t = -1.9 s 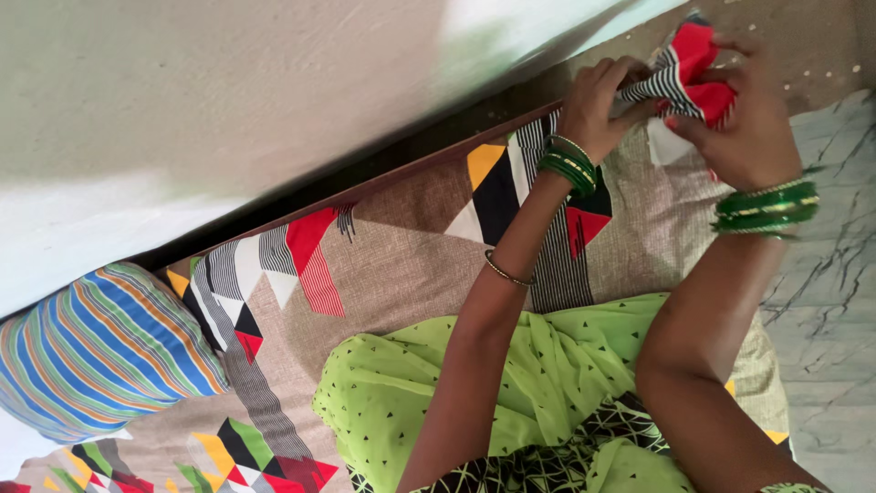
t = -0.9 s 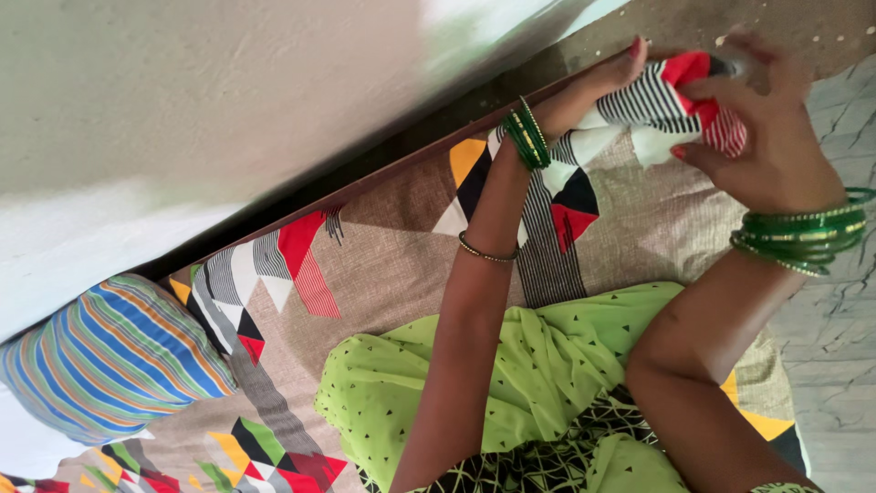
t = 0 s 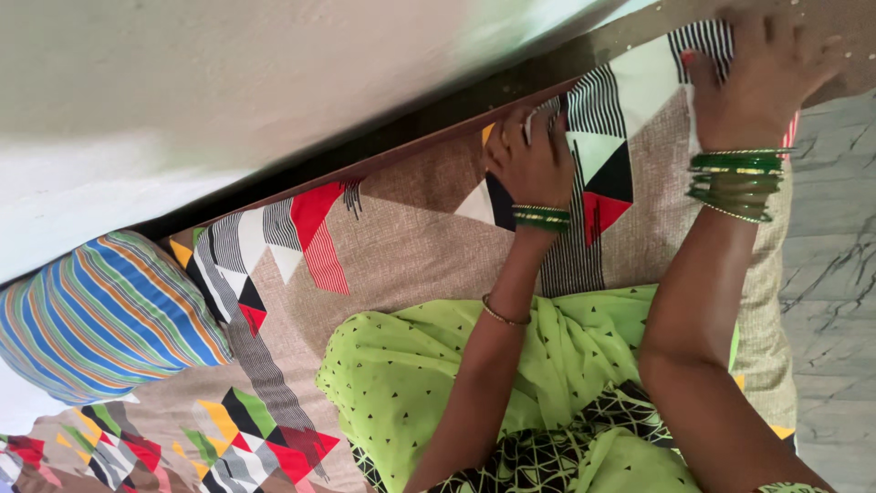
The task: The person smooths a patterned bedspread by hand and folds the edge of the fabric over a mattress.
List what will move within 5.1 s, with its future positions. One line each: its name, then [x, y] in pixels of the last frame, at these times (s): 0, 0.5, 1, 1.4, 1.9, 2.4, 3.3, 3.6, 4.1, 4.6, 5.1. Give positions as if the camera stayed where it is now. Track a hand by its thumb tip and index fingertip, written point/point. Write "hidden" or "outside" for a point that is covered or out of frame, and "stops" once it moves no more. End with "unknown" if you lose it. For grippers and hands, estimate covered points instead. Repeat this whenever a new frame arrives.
geometric patterned bedspread: [397, 267] [385, 275] [387, 275] [378, 278] [320, 317] [287, 370] [280, 387] [281, 388] [260, 381] [260, 373] [252, 371]
left hand: [560, 119]/[545, 109] [518, 100]/[511, 116] [505, 109]/[503, 102] [513, 138]/[482, 118] [430, 148]/[413, 134] [408, 162]/[396, 148] [408, 179]/[378, 156] [408, 179]/[381, 154] [357, 172]/[341, 159] [353, 179]/[350, 185] [326, 173]/[311, 155]
right hand: [695, 68]/[728, 29] [739, 35]/outside [704, 74]/[705, 58] [599, 103]/[591, 89] [508, 152]/[500, 126] [468, 145]/[466, 136] [447, 176]/[435, 148] [414, 201]/[408, 162] [413, 196]/[412, 157] stops

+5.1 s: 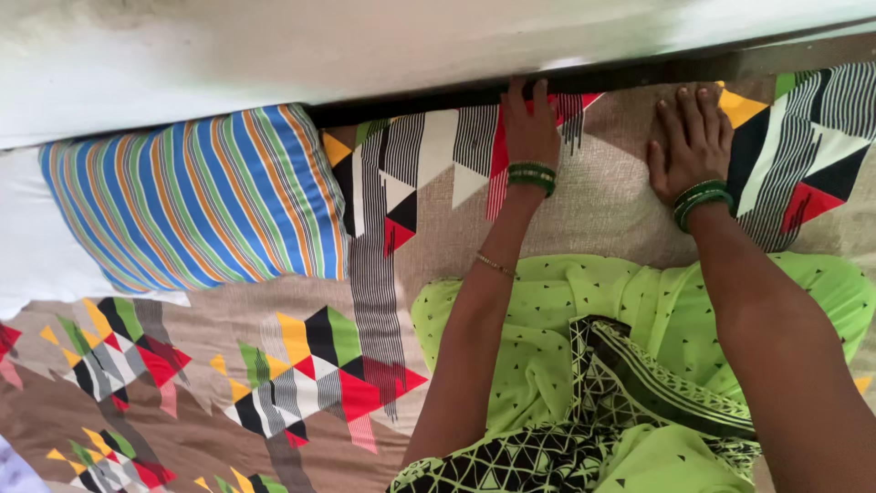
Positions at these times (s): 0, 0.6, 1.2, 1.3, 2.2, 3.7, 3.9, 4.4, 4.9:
geometric patterned bedspread: [397, 288] [397, 294] [389, 308] [387, 308] [382, 303] [374, 314] stops
left hand: [549, 103]/[539, 80] [560, 144]/[533, 110] [554, 144]/[535, 112] [554, 143]/[534, 110] [465, 129]/[445, 110] [488, 154]/[464, 117] [436, 152]/[408, 124] [438, 152]/[412, 129] [437, 154]/[415, 131]
right hand: [654, 148]/[664, 104] [647, 146]/[659, 106] [561, 141]/[569, 112] [560, 143]/[568, 112] [564, 140]/[569, 112] [557, 137]/[564, 110] [555, 138]/[564, 112] [562, 138]/[569, 110] [566, 139]/[576, 113]

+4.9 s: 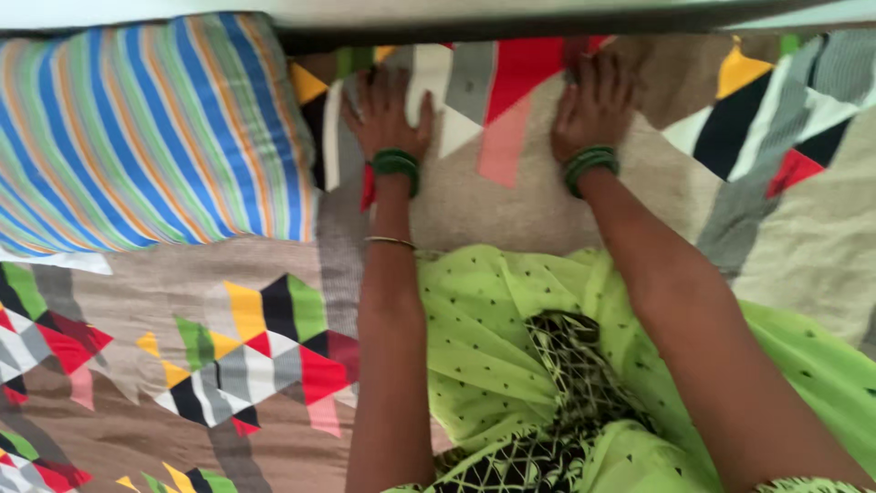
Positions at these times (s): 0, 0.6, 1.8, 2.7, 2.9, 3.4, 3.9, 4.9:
geometric patterned bedspread: [342, 281] [398, 296] [521, 240] [514, 207] [523, 210] [535, 233] [525, 211] [635, 230]
left hand: [425, 96]/[399, 68] [689, 93]/[680, 59] [725, 96]/[727, 42] [727, 96]/[728, 42] [731, 98]/[734, 44] [790, 84]/[775, 47] [868, 55]/[853, 12] outside
right hand: [572, 83]/[584, 54] [691, 92]/[684, 39] [804, 65]/[825, 23] outside outside outside outside outside

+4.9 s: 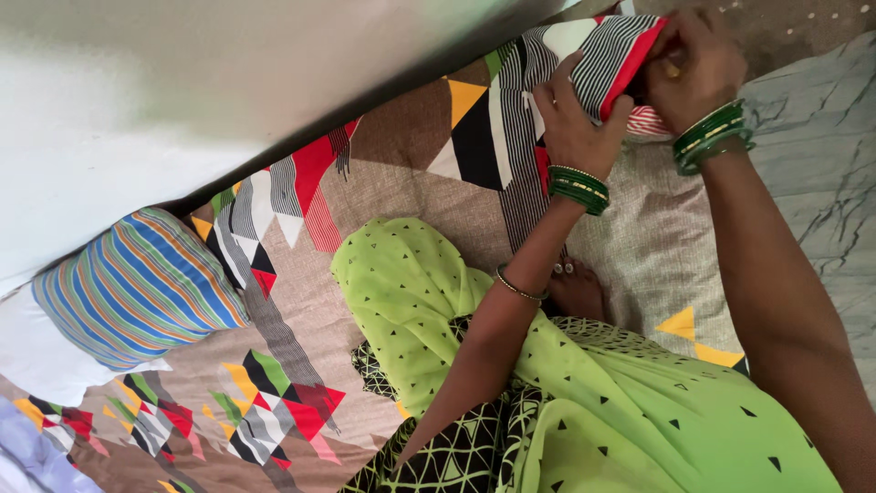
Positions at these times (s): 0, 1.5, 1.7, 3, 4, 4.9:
geometric patterned bedspread: [315, 294] [313, 304] [312, 307] [372, 427] [389, 490] [373, 471]
left hand: [629, 98]/[573, 51] [527, 110]/[497, 81] [522, 110]/[485, 80] [366, 307]/[339, 320] [323, 381]/[309, 397] [337, 366]/[325, 376]
right hand: [658, 63]/[663, 38] [564, 63]/[576, 37] [533, 69]/[544, 28] [430, 119]/[433, 89] [292, 314]/[255, 302] [271, 443]/[251, 444]

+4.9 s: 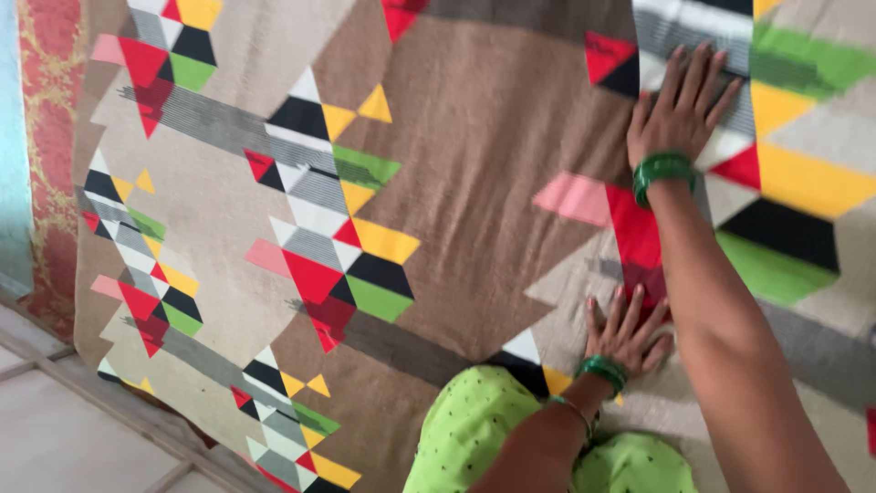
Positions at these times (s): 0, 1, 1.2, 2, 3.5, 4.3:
geometric patterned bedspread: [479, 233] [429, 152] [418, 139] [388, 151] [314, 98] [214, 134]
left hand: [662, 347]/[661, 305] [492, 64]/[449, 52] [488, 56]/[445, 45] [509, 94]/[473, 86] [270, 37]/[271, 38] [251, 21]/[238, 14]
right hand: [647, 98]/[684, 57] [643, 103]/[661, 65] [637, 94]/[656, 64] [363, 6]/outside outside outside

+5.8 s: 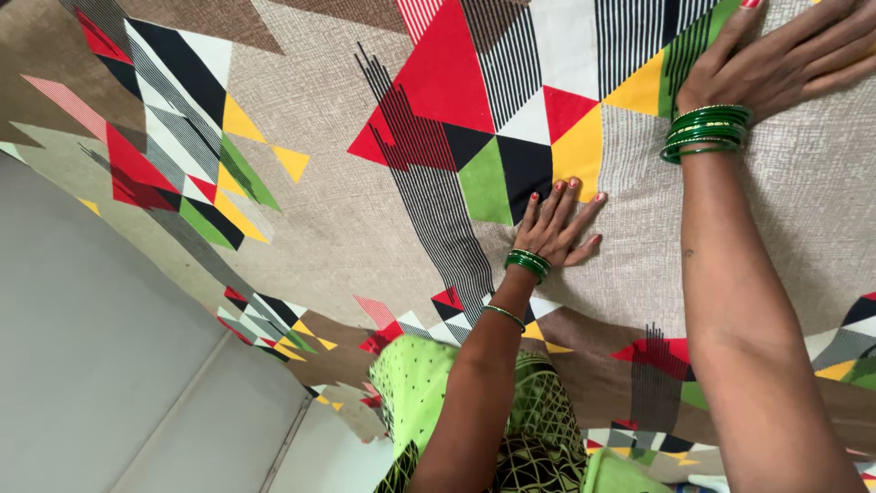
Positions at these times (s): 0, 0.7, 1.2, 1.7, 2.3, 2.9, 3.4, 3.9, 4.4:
geometric patterned bedspread: [452, 205] [487, 204] [497, 178] [600, 151] [786, 148] outside outside outside outside
left hand: [597, 240]/[599, 200] [515, 57]/[504, 24] outside unknown
right hand: [757, 5]/[851, 4] outside [787, 1]/outside [796, 1]/outside outside outside outside outside outside

